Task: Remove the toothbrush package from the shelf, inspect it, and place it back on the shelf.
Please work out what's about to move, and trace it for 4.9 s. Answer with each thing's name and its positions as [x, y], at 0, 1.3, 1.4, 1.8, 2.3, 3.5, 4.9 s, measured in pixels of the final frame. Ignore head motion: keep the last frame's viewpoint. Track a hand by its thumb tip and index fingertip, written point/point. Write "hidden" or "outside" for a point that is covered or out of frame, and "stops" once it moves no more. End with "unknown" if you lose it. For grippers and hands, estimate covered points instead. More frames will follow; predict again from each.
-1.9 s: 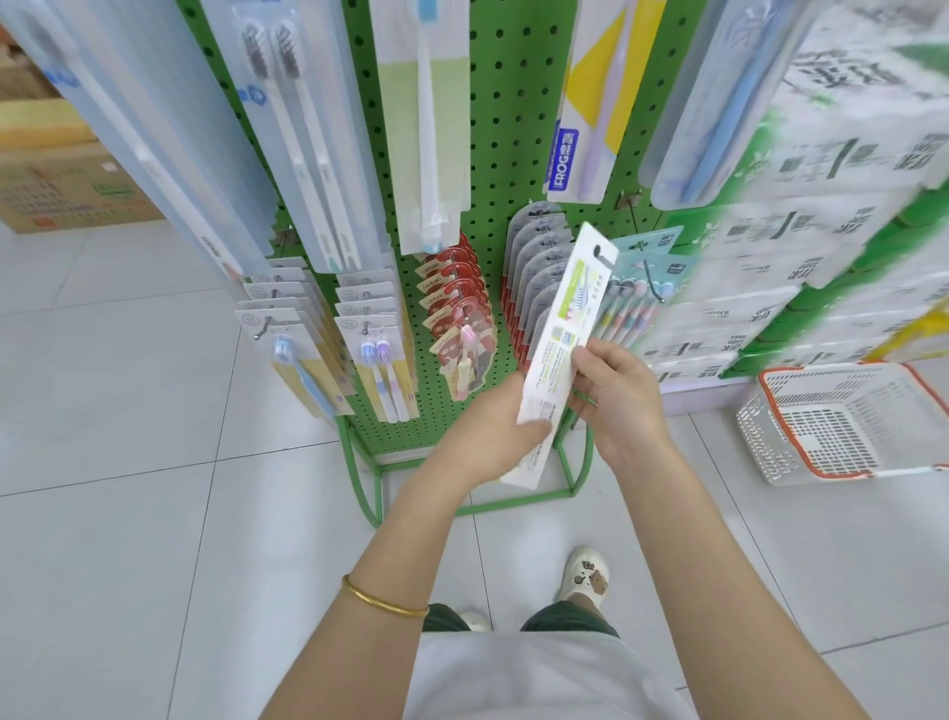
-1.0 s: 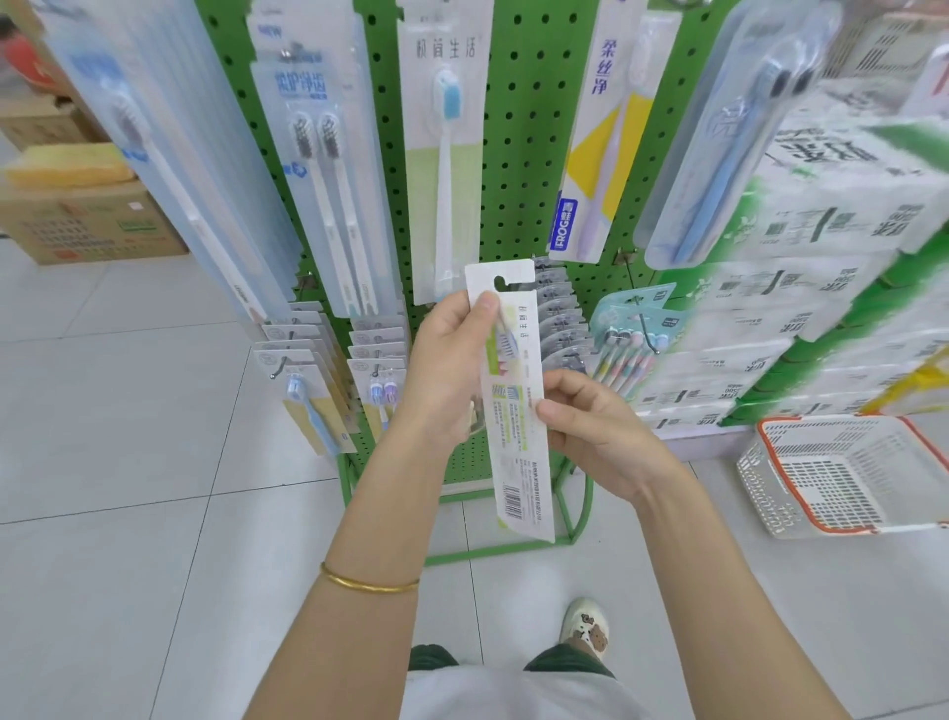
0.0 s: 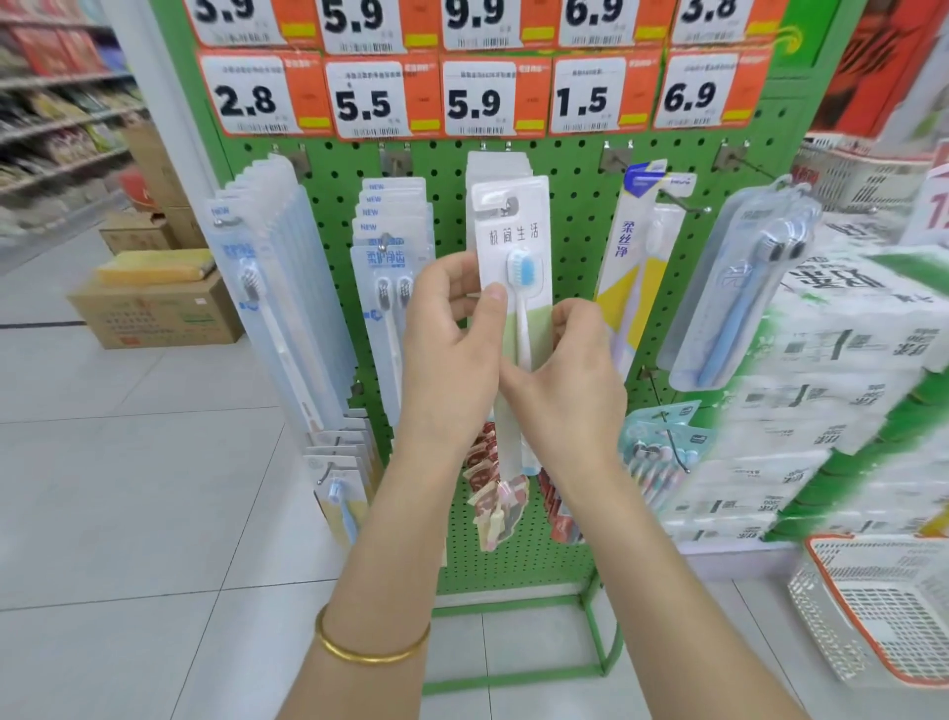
pink-bristle toothbrush package: hidden hidden hidden [538, 267] [566, 314] [586, 547] [633, 493]
left hand: [496, 283]/[493, 256] [492, 264]/[479, 216] [493, 266]/[482, 216] [493, 268]/[487, 215] [519, 315]/[521, 272] [584, 468]/[574, 469] [590, 592]/[606, 521]
right hand: [480, 334]/[544, 319] [536, 190]/[526, 181] [524, 192]/[521, 184] [538, 183]/[535, 178] [591, 236]/[591, 235] [605, 497]/[600, 517] [652, 469]/[647, 483]

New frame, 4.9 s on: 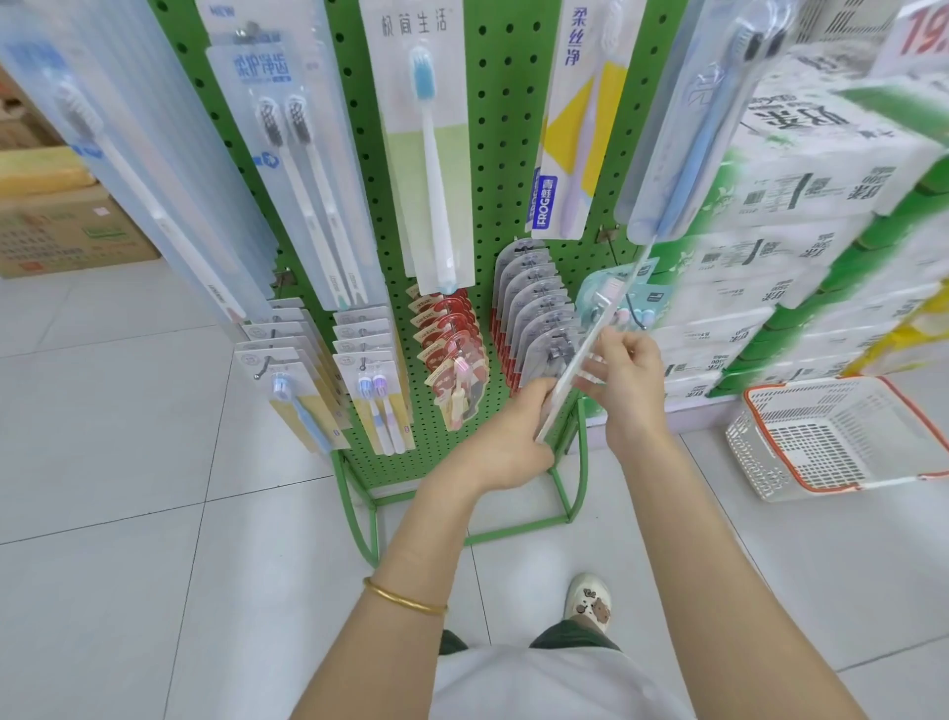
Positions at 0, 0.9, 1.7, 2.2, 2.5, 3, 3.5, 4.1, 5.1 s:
pink-bristle toothbrush package: [589, 347] [545, 384] [523, 309] [446, 155] [434, 151] [431, 138] stops
left hand: [548, 445]/[562, 379] [535, 288]/[540, 292] [483, 160]/[474, 142] [374, 48]/[367, 20] [380, 51]/[358, 8] [396, 63]/outside [404, 32]/outside [412, 32]/outside [421, 94]/[423, 26]
right hand: [608, 323]/[602, 337] [564, 364]/[555, 358] [520, 307]/[475, 283] [392, 154]/[473, 138] [389, 151]/[471, 154] [393, 138]/[458, 150] [507, 31]/outside outside [536, 24]/[523, 30]

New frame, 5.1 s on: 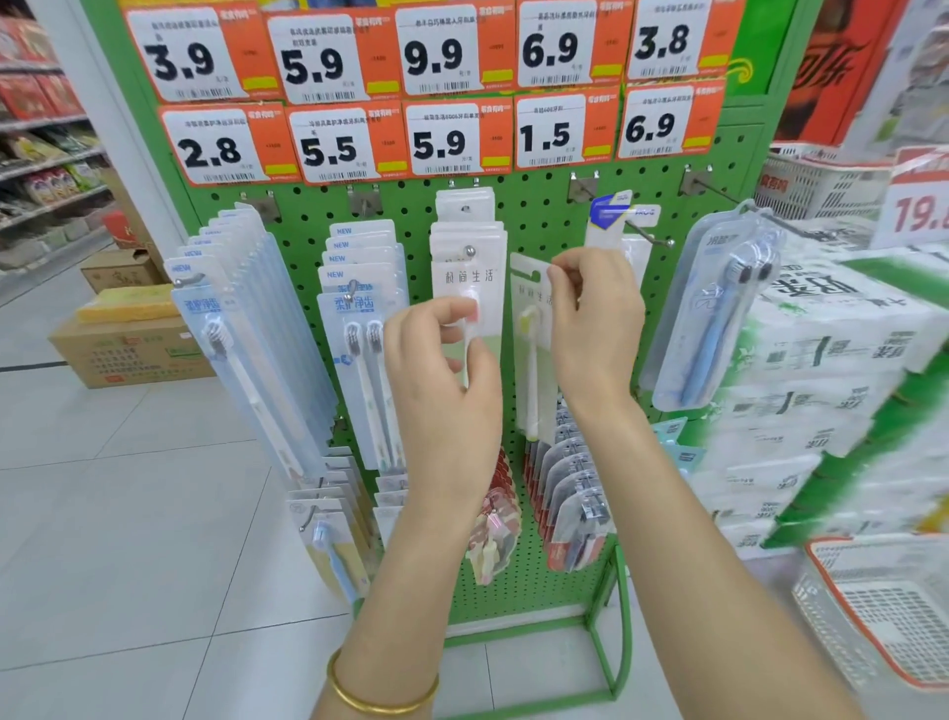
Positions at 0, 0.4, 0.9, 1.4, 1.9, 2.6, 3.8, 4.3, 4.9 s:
green-bristle toothbrush package: [532, 349] [573, 481] [565, 548] [604, 530] [632, 500] [607, 521] [541, 546] [528, 410] [479, 358]
left hand: [473, 336]/[479, 300] [560, 436]/[549, 414] [555, 449]/[553, 469] [611, 524]/[598, 488] [628, 614]/[601, 523] [583, 626]/[586, 566] [529, 434]/[543, 432] [470, 333]/[482, 316] [447, 306]/[433, 273]
right hand: [563, 271]/[553, 274] [609, 388]/[602, 386] [588, 507]/[591, 550] [622, 488]/[600, 493] [653, 490]/[633, 495] [620, 517]/[614, 500] [552, 542]/[526, 526] [487, 426]/[531, 381] [436, 361]/[506, 345]

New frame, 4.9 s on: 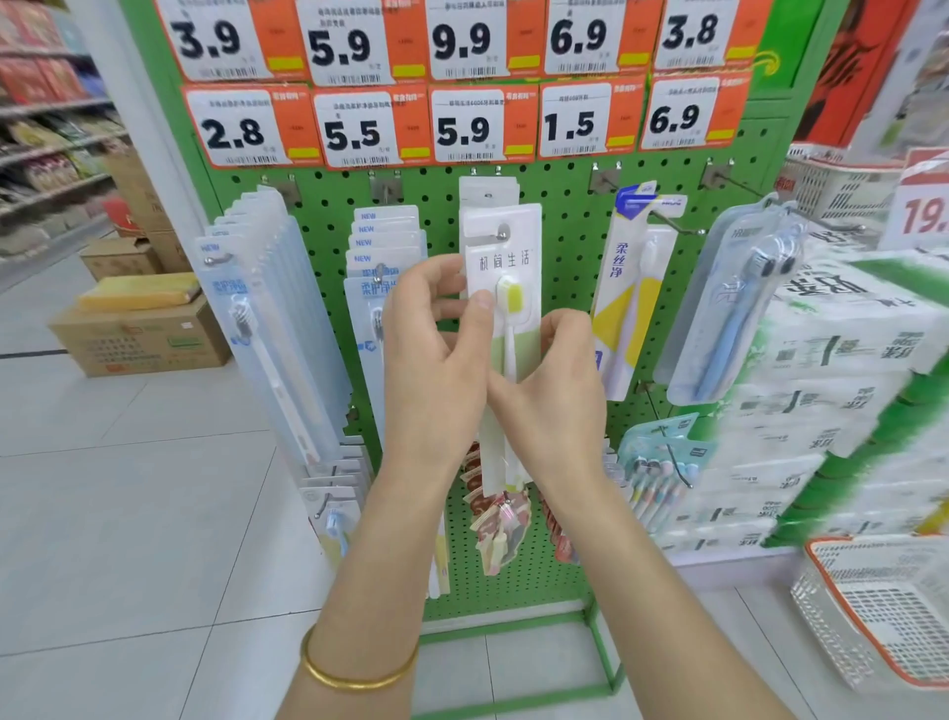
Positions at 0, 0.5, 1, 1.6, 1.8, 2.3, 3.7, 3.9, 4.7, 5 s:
pink-bristle toothbrush package: hidden hidden hidden hidden hidden [529, 277] [582, 559] [579, 570] [634, 508] [630, 507]
left hand: [481, 290]/[469, 257] [485, 302]/[474, 246] [493, 304]/[486, 249] [492, 290]/[492, 236] [490, 283]/[492, 230] [493, 290]/[496, 238] [571, 447]/[567, 468] [579, 465]/[570, 478] [633, 640]/[597, 536] [586, 601]/[601, 535]
right hand: [465, 346]/[533, 333] [470, 327]/[525, 327] [501, 352]/[551, 311] [532, 186]/[517, 172] [516, 186]/[510, 182] [540, 189]/[534, 185] [606, 479]/[607, 498] [598, 492]/[598, 508] [671, 468]/[671, 486] [667, 463]/[652, 482]

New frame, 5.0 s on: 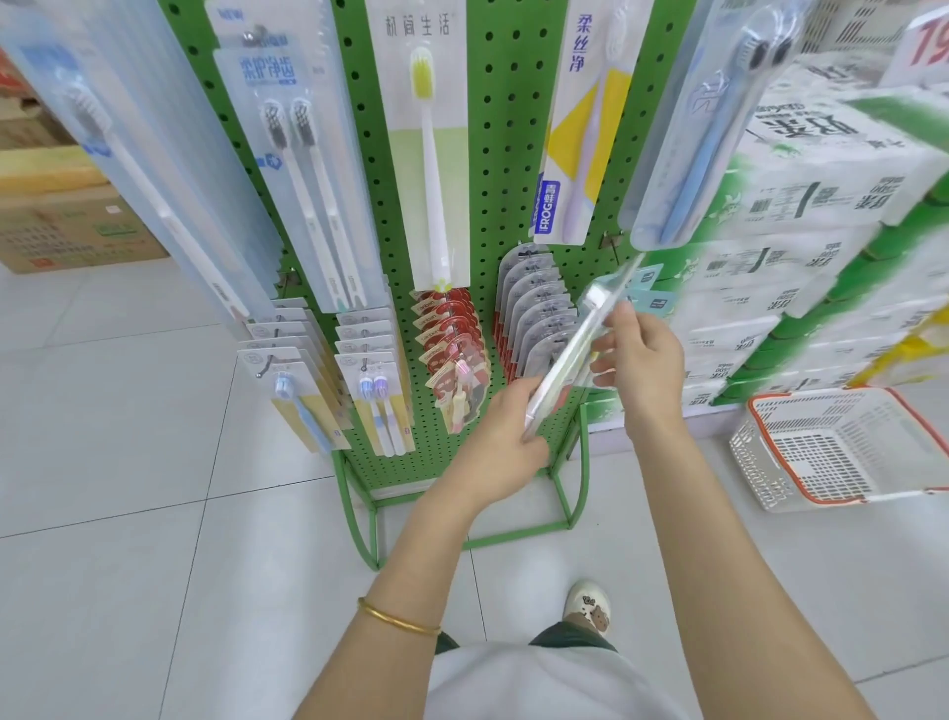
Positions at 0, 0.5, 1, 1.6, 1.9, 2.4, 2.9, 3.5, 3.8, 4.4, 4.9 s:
pink-bristle toothbrush package: [581, 347] [554, 356] [517, 380] [509, 305] [478, 169] [433, 144] [434, 129] stops
left hand: [533, 436]/[551, 377] [550, 401]/[551, 395] [494, 260]/[499, 260] [475, 165]/[496, 152] [386, 77]/[381, 40] [383, 58]/outside [397, 86]/outside [406, 59]/outside [395, 36]/outside [395, 36]/outside [413, 44]/outside
right hand: [621, 300]/[604, 321] [573, 331]/[560, 342] [529, 349]/[527, 366] [492, 320]/[470, 284] [418, 186]/[497, 148] [380, 147]/[470, 141] [399, 113]/[459, 132] [454, 148]/[488, 76] outside outside outside

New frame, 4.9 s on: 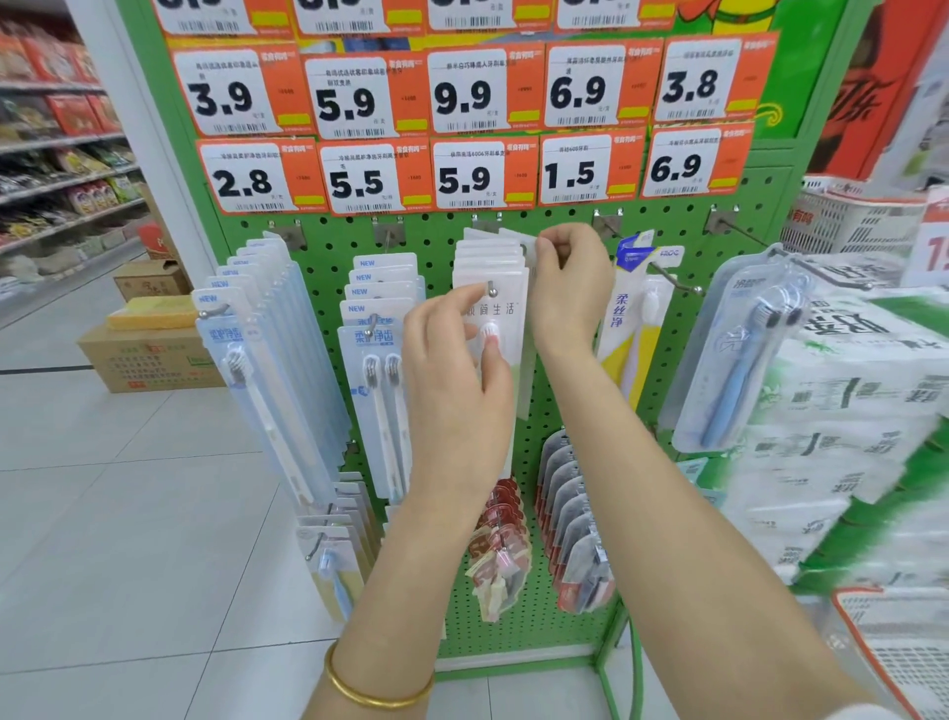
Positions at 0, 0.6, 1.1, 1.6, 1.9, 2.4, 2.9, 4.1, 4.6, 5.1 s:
green-bristle toothbrush package: [528, 327] [561, 415] [577, 609] [576, 623] [582, 622] [613, 577] [604, 598] [556, 593] [516, 404] [493, 399]
left hand: [488, 335]/[483, 283] [497, 421]/[480, 369] [602, 524]/[601, 528] [554, 501]/[555, 535] [587, 571]/[567, 534] [610, 717]/[565, 573] [567, 685]/[584, 622] [547, 466]/[559, 463] [453, 351]/[452, 327] [459, 346]/[443, 305]
right hand: [548, 245]/[538, 239] [591, 337]/[584, 334] [630, 489]/[627, 485] [594, 586]/[588, 586] [600, 578]/[591, 572] [633, 564]/[626, 560] [629, 563]/[608, 580] [562, 623]/[524, 564] [464, 411]/[539, 391] [455, 395]/[518, 386]

